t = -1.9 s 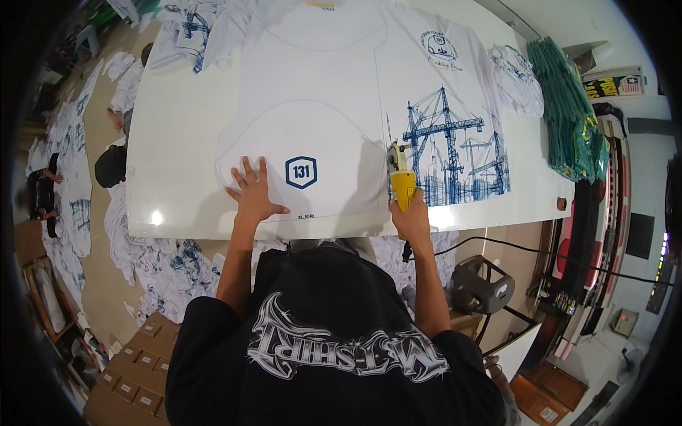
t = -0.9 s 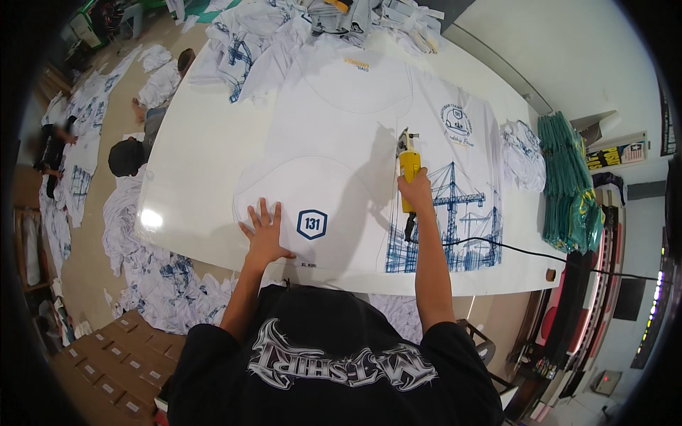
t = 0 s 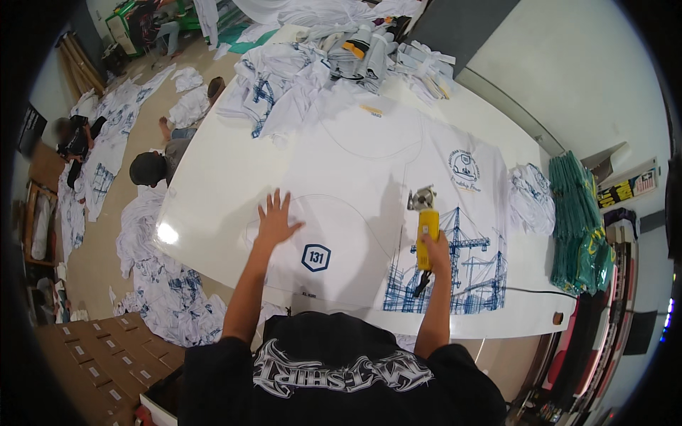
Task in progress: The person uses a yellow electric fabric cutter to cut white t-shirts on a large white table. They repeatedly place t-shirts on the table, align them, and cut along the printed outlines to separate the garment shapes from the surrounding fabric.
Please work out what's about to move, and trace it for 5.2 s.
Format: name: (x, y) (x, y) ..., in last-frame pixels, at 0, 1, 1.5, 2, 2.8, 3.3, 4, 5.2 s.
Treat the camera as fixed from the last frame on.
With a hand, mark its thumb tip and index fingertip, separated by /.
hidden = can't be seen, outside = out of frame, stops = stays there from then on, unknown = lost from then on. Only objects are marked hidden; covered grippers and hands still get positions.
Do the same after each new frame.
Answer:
yellow electric fabric cutter: (427, 224) (455, 290) (403, 284) (405, 262) (419, 239) (423, 219) (417, 192) (486, 234)
white t-shirt panel with blue crane print: (464, 220) (477, 233) (468, 232) stops
white sleeve fabric with 131 and Civil Engineer prints: (343, 197) (359, 227) (348, 229) (345, 225) (340, 220) (344, 232) hidden (298, 213)
left hand: (304, 229)/(287, 196) (332, 201)/(320, 178) (346, 259)/(341, 215) unknown
right hand: (423, 234)/(428, 232) (445, 300)/(453, 298) (390, 298)/(407, 298) (392, 272)/(407, 276) (410, 252)/(426, 250) (417, 234)/(432, 228) (417, 207)/(429, 196) (479, 242)/(481, 242)

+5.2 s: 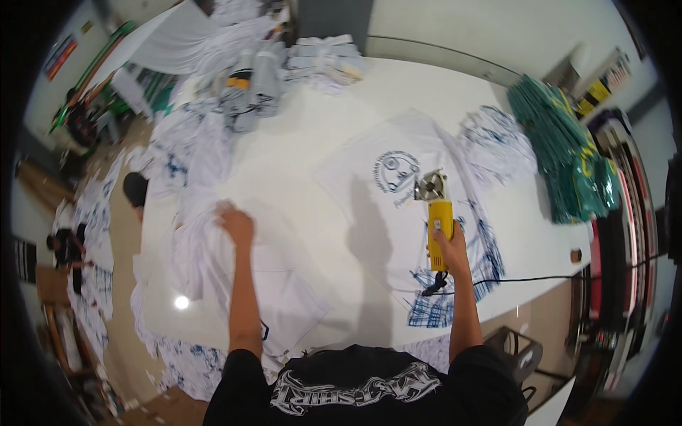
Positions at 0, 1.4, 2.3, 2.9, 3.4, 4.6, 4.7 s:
yellow electric fabric cutter: (439, 216) (386, 361) (388, 348) (391, 333) (394, 297) (393, 194) (394, 191)
white t-shirt panel with blue crane print: (418, 213) (314, 231) (314, 243) (310, 238) (308, 235) (299, 220) (299, 221)
white sleeve fabric with 131 and Civil Engineer prints: (243, 266) (197, 246) stops
left hand: (244, 216)/(228, 203) (250, 317)/(261, 272) (244, 312)/(255, 266) unknown
right hand: (432, 229)/(438, 226) (379, 376)/(397, 366) (379, 364)/(396, 357) (382, 348)/(399, 342) (385, 312)/(401, 308) (387, 209)/(406, 202) (387, 206)/(405, 199)

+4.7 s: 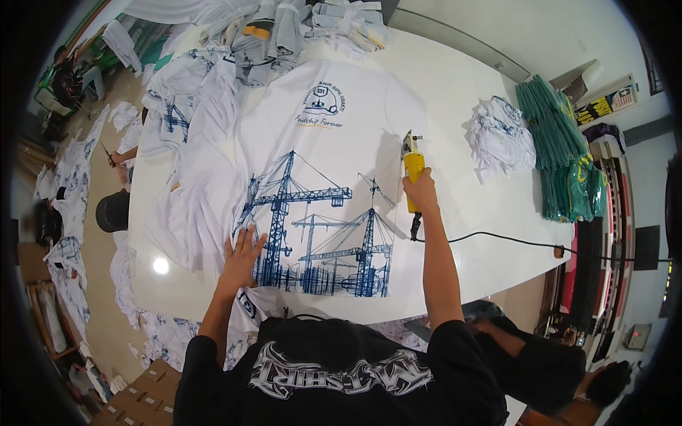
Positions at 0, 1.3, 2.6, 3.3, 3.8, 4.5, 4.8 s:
yellow electric fabric cutter: (413, 165) (418, 148) (405, 104) (432, 135) (441, 310) (386, 324) (386, 312)
white t-shirt panel with blue crane print: (320, 184) (323, 183) hidden (295, 203) (296, 202) (286, 234) (281, 232)
left hand: (254, 288)/(264, 236) (284, 276)/(262, 225) unknown
right hand: (406, 179)/(423, 175) (425, 166)/(430, 147) (395, 111)/(417, 110) (424, 140)/(433, 145) (432, 319)/(444, 316) (379, 340)/(396, 332) (377, 327)/(395, 320)

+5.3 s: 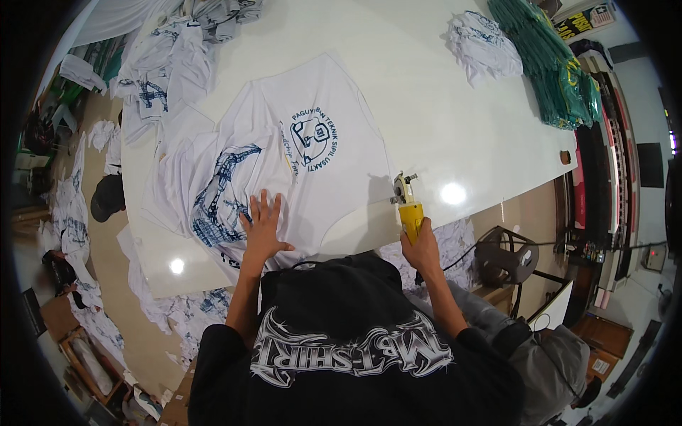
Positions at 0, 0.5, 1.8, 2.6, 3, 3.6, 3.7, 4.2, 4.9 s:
yellow electric fabric cutter: (410, 214) (405, 174) (413, 153) (399, 142) (388, 126) (383, 102) (386, 103) (389, 117) (368, 83)
right hand: (404, 232)/(420, 223) (403, 194)/(417, 185) (421, 170)/(427, 152) (405, 160)/(414, 145) (388, 144)/(403, 132) (373, 116)/(395, 111) (377, 119)/(398, 112) (388, 134)/(403, 121) (373, 99)/(384, 86)

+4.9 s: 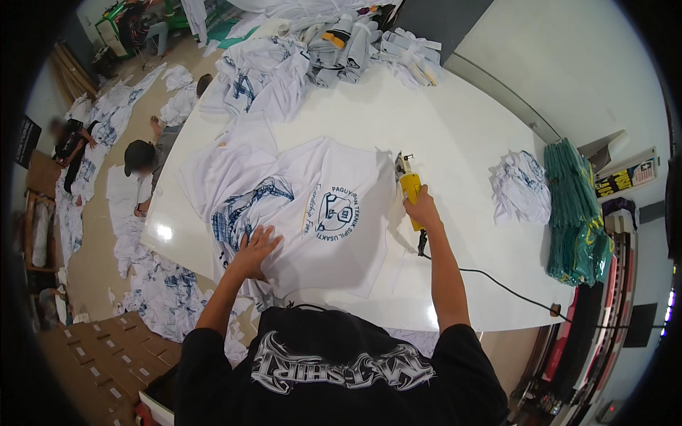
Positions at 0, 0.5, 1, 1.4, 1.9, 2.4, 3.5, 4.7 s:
yellow electric fabric cutter: (409, 185) (409, 156) (440, 234) (426, 241) (446, 290) (475, 314) (420, 328) (424, 303)
white t-shirt panel with blue crane print: (300, 215) (296, 212) (190, 267) (129, 319) hidden hidden hidden hidden
white sleeve fabric with 131 and Civil Engineer prints: (222, 165) (222, 165) (222, 165) (222, 165) (253, 157) (425, 238) (408, 183) (402, 185)
left hand: (264, 285)/(280, 239) (279, 256)/(281, 243) (121, 297)/(125, 287) (130, 281)/(125, 278) (290, 137)/(256, 130) (430, 231)/(439, 207) (321, 227)/(338, 201) (305, 230)/(292, 206)
right hand: (406, 201)/(421, 194) (409, 168)/(420, 162) (436, 235)/(441, 234) (423, 245)/(428, 244) (442, 293)/(446, 292) (469, 319)/(472, 319) (412, 343)/(426, 338) (415, 316)/(429, 314)

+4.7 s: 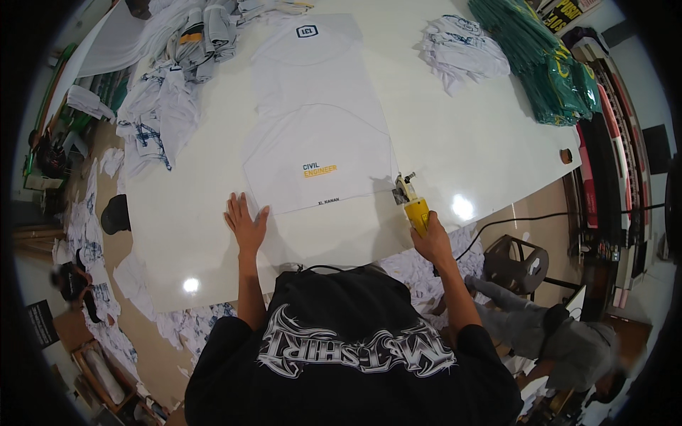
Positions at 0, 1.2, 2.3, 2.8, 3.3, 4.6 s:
yellow electric fabric cutter: (416, 211) (410, 186) (416, 192) (418, 193) (399, 176) (383, 166)
white sleeve fabric with 131 and Civil Engineer prints: (317, 112) (288, 109) (271, 141) (299, 150) (298, 161) hidden
left hand: (266, 209)/(242, 195) (267, 208)/(244, 196) (243, 215)/(214, 211) (325, 230)/(279, 215) (328, 234)/(279, 222) unknown
right hand: (414, 229)/(428, 219) (405, 202)/(421, 195) (416, 208)/(428, 194) (427, 210)/(431, 190) (412, 191)/(414, 171) (394, 181)/(399, 163)

